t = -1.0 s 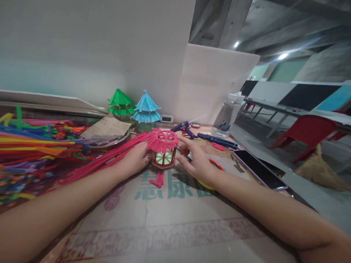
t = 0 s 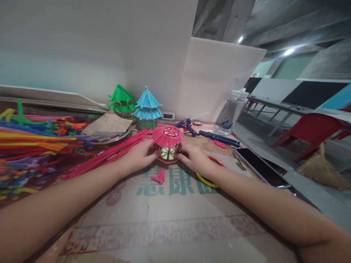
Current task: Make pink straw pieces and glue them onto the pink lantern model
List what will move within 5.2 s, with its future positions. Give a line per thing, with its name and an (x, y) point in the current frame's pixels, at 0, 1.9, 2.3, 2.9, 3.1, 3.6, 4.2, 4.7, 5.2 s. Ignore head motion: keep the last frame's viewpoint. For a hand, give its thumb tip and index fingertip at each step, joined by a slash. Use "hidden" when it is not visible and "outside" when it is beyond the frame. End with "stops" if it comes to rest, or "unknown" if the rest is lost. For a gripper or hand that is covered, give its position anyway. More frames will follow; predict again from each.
pink lantern model: (167, 143) hidden (162, 135) stops
blue hot glue gun: (185, 125) (185, 122) (203, 126) (200, 153) (198, 154) stops
right hand: (176, 155)/(175, 156) (185, 130)/(186, 127) (196, 134)/(193, 131) (190, 160)/(196, 161) stops

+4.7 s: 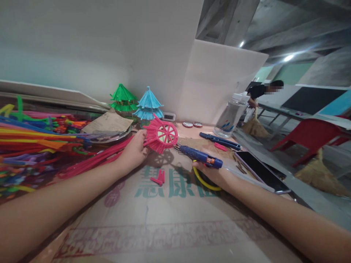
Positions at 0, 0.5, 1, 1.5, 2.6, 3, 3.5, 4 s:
right hand: (192, 162)/(201, 164) (191, 162)/(198, 164) (191, 163)/(195, 162) (192, 162)/(196, 155) (194, 165)/(195, 158) stops

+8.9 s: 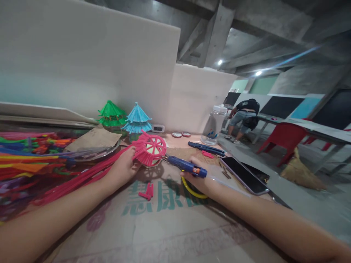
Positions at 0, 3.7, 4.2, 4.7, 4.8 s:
right hand: (181, 173)/(187, 172) (180, 174)/(183, 167) stops

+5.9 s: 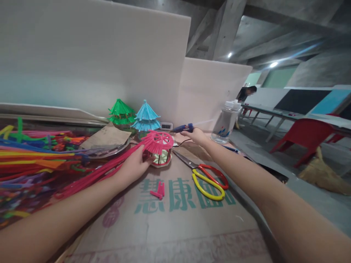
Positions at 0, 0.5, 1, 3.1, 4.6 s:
blue hot glue gun: (184, 129) (182, 135) stops
short pink straw piece: (163, 189) (163, 189) (161, 189) (176, 156) (175, 153)
right hand: (182, 133)/(185, 135) (189, 143)/(190, 141) (163, 192)/(161, 193) (178, 159)/(180, 168) (178, 165)/(173, 151)

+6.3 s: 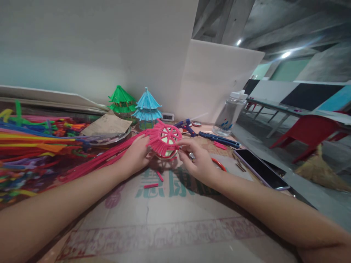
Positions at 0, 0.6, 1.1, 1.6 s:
right hand: (180, 154)/(176, 146) (184, 147)/(181, 141) unknown

